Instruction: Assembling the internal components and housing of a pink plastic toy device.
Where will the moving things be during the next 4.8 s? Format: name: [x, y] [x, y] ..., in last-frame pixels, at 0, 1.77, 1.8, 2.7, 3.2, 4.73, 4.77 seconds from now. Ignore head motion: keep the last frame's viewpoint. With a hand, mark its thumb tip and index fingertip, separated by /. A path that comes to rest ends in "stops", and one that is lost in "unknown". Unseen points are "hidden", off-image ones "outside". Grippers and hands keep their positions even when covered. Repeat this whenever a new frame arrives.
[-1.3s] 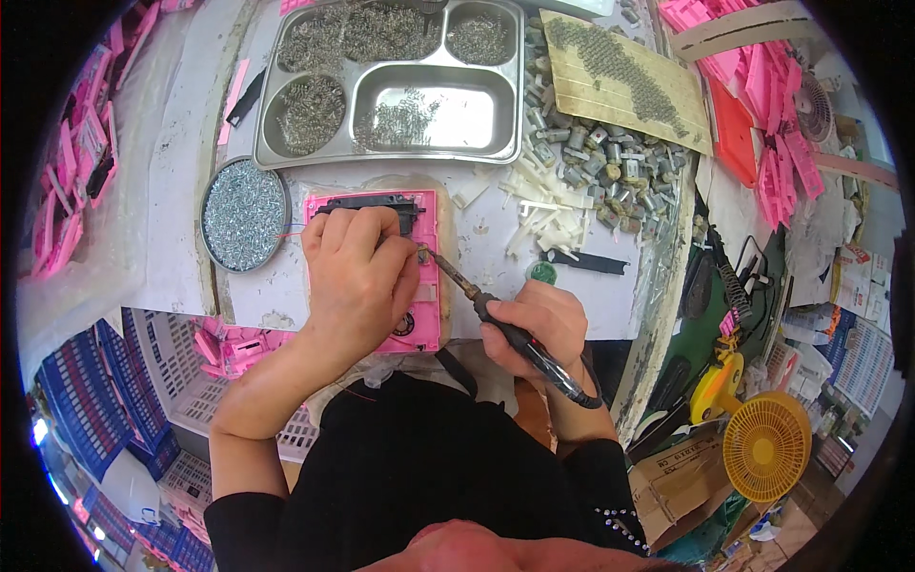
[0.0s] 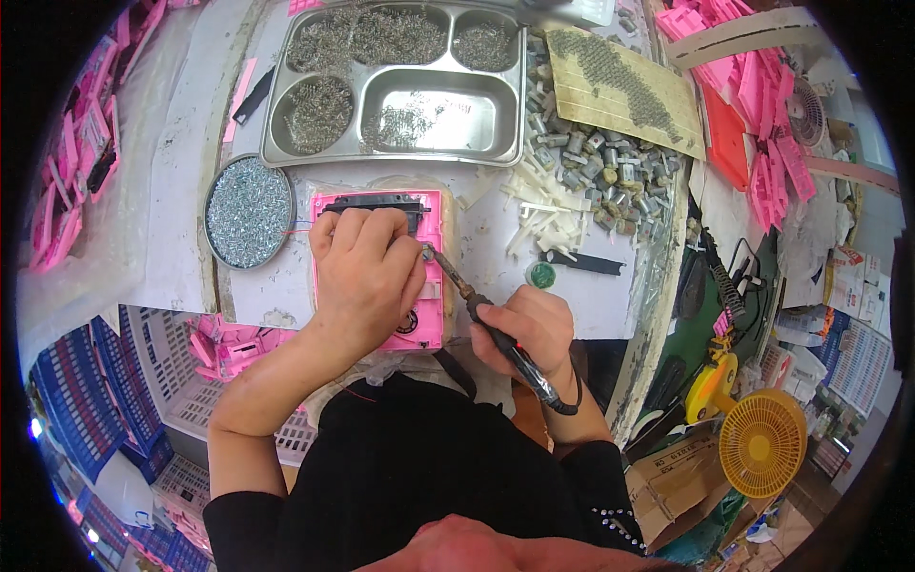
black soldering iron: [499, 333] [471, 244] [464, 237] [429, 227] [468, 255] [474, 322] [474, 322]
left hand: [413, 258]/[414, 249] [382, 240]/[384, 236] [381, 239]/[384, 236] [372, 240]/[370, 235] [374, 252]/[365, 248] [373, 245]/[357, 247] [373, 245]/[357, 247]
right hand: [477, 318]/[485, 308] [440, 253]/[452, 204] [430, 244]/[438, 193] [393, 230]/[399, 178] [434, 254]/[444, 216] [450, 303]/[446, 289] [450, 303]/[445, 289]

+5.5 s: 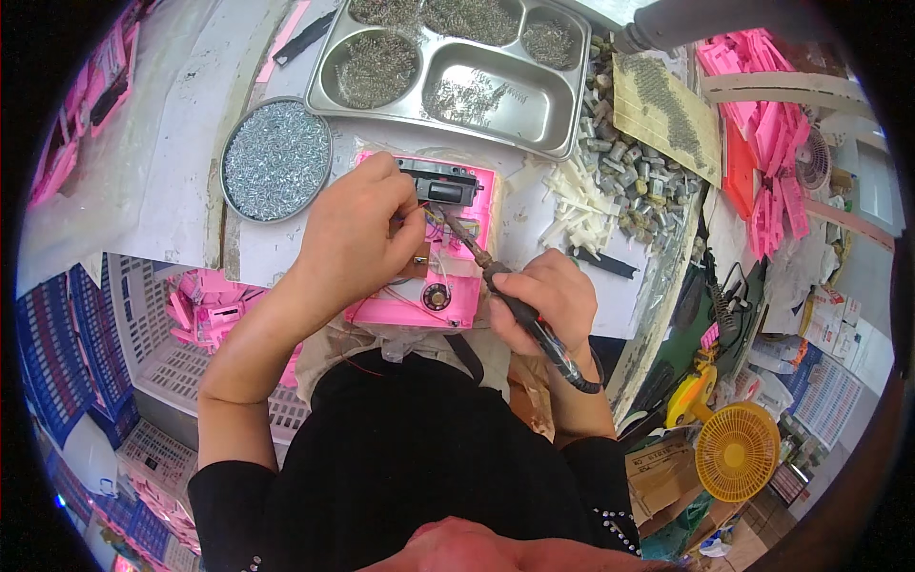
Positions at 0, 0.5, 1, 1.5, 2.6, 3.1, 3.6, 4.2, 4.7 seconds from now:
black soldering iron: [519, 309] [525, 300] [521, 292] [530, 298] [548, 304] [515, 292] stops
right hand: [493, 291]/[499, 275] [498, 288]/[506, 267] [496, 279]/[499, 261] [500, 285]/[509, 263] [517, 290]/[533, 271] [489, 276]/[493, 261] stops

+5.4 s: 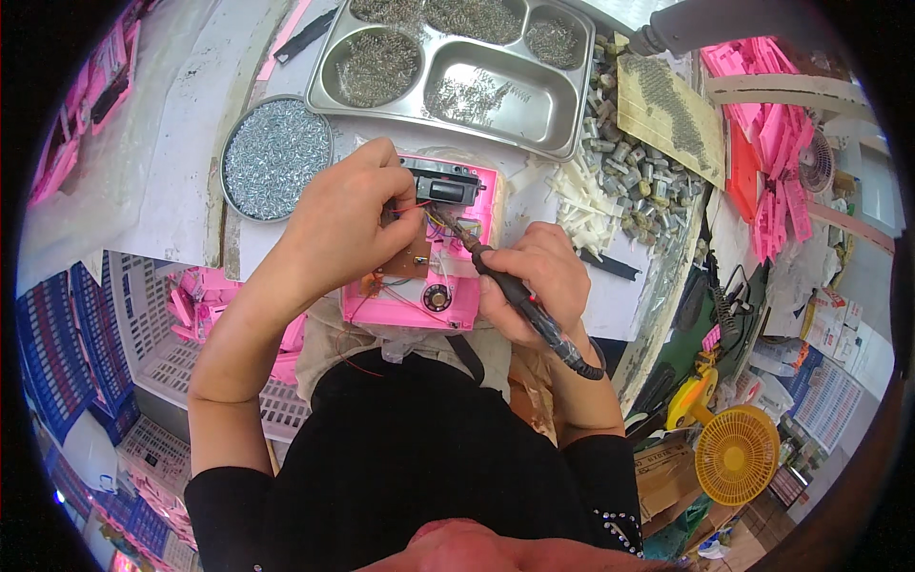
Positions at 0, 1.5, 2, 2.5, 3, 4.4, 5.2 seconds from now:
black soldering iron: [510, 287] [516, 294] [515, 294] [583, 318] [585, 344] [585, 318] [546, 307]
brown circuit board with wires: [405, 257] [403, 256] [402, 255] [368, 202] [379, 213] stops
left hand: [408, 214]/[390, 209] [407, 214]/[391, 207] [406, 212]/[390, 204] [435, 256]/[445, 238] [422, 281]/[447, 275] [427, 282]/[424, 269] [425, 282]/[419, 272]
right hand: [485, 274]/[489, 259] [493, 280]/[497, 266] [492, 278]/[497, 265] [560, 311]/[583, 291] [562, 329]/[582, 319] [566, 320]/[581, 305] [518, 317]/[528, 300]

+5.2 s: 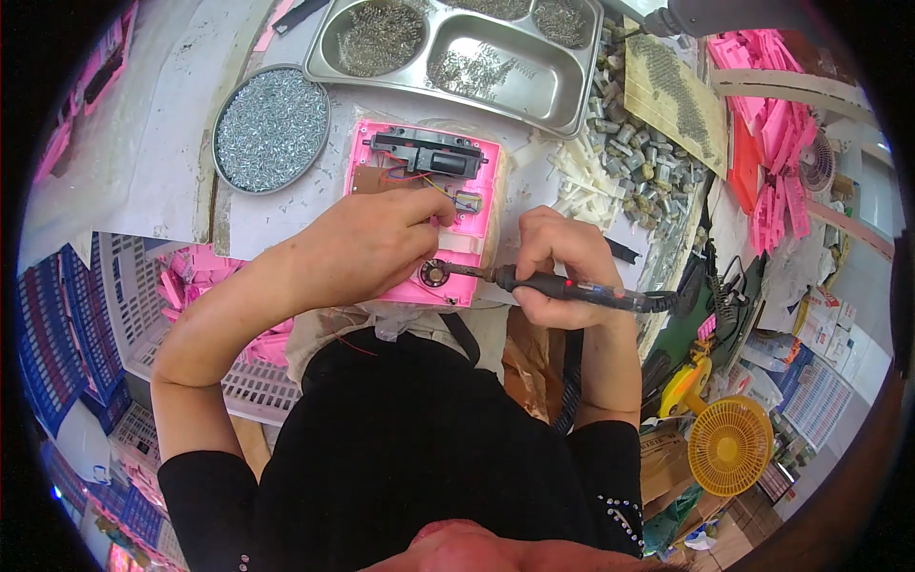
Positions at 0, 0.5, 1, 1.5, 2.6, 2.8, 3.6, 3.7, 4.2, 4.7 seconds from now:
black soldering iron: [548, 285] [539, 282] [562, 285] [560, 285] [545, 281] [543, 279] [635, 346] [632, 355] [620, 350] [618, 355]
left hand: [421, 258]/[416, 247] [421, 259]/[418, 246] [419, 261]/[418, 248] [417, 268]/[420, 253] [413, 273]/[423, 257] [414, 273]/[425, 257] [416, 264]/[422, 252] [414, 263]/[420, 251] [396, 272]/[421, 247] [384, 283]/[420, 263]
right hand: [518, 295]/[529, 277] [507, 293]/[510, 273] [529, 292]/[536, 272] [526, 292]/[534, 274] [512, 291]/[518, 272] [512, 288]/[517, 269] [617, 349]/[634, 334] [615, 357]/[631, 342] [602, 357]/[618, 339] [598, 360]/[615, 342]

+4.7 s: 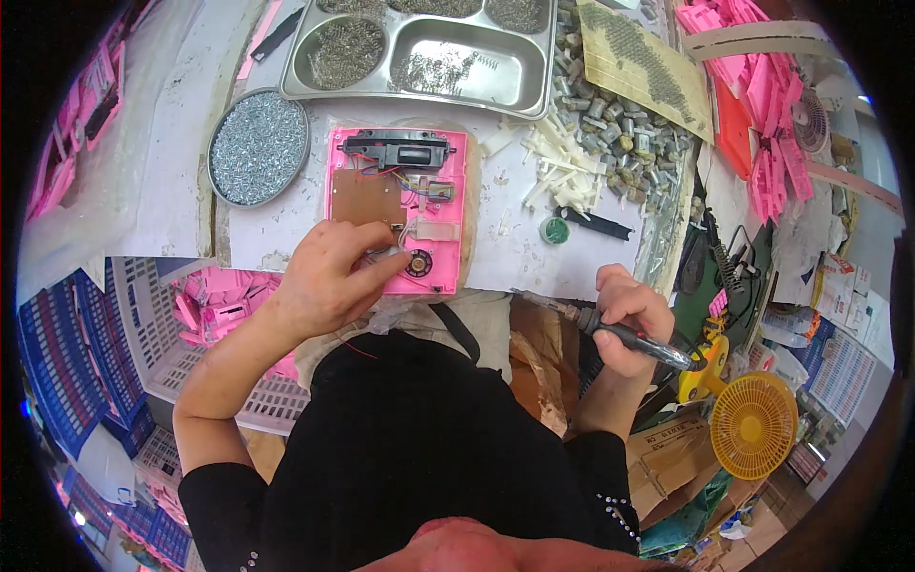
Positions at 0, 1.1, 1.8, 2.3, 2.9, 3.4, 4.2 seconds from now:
black soldering iron: [609, 329] [725, 270] stops
left hand: [374, 279]/[405, 255] [374, 258]/[390, 235] [387, 261]/[403, 243] [383, 257]/[403, 235] [375, 264]/[401, 242] [405, 223]/[423, 192] [401, 240]/[429, 201]
right hand: [593, 338]/[609, 319] [715, 315]/[713, 302] [526, 279]/[539, 256] [417, 274]/[422, 264] [423, 263]/[424, 244] [448, 200]/[468, 201] [451, 195]/[469, 198]

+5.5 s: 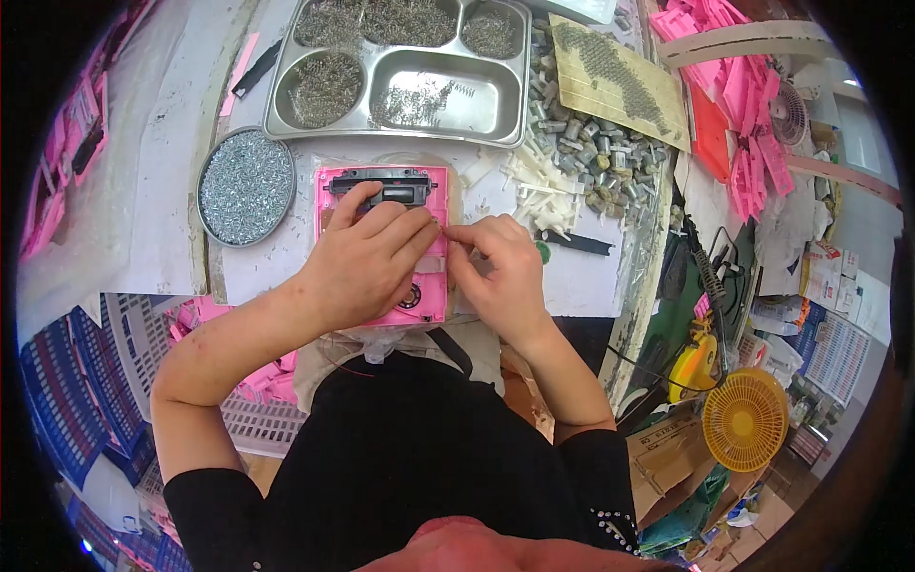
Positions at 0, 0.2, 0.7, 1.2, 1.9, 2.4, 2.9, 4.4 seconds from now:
pink plastic housing cover: hidden hidden hidden [777, 195] [743, 174] [737, 194] [768, 259] [634, 248]
brown circuit board with wires: [327, 220] [327, 220] hidden hidden hidden hidden [353, 270] [368, 256]
left hand: [401, 268]/[433, 228] [401, 268]/[431, 228] [396, 270]/[415, 230] [388, 270]/[406, 235] [384, 291]/[395, 254] [378, 275]/[396, 232] [365, 227]/[363, 206] [364, 215]/[362, 209]
right hand: [454, 251]/[451, 233] [455, 259]/[450, 232] [444, 225]/[451, 215] [425, 223]/[442, 226] [746, 188]/[753, 191] [763, 187]/[769, 183] [786, 307]/[791, 293] [673, 300]/[676, 275]

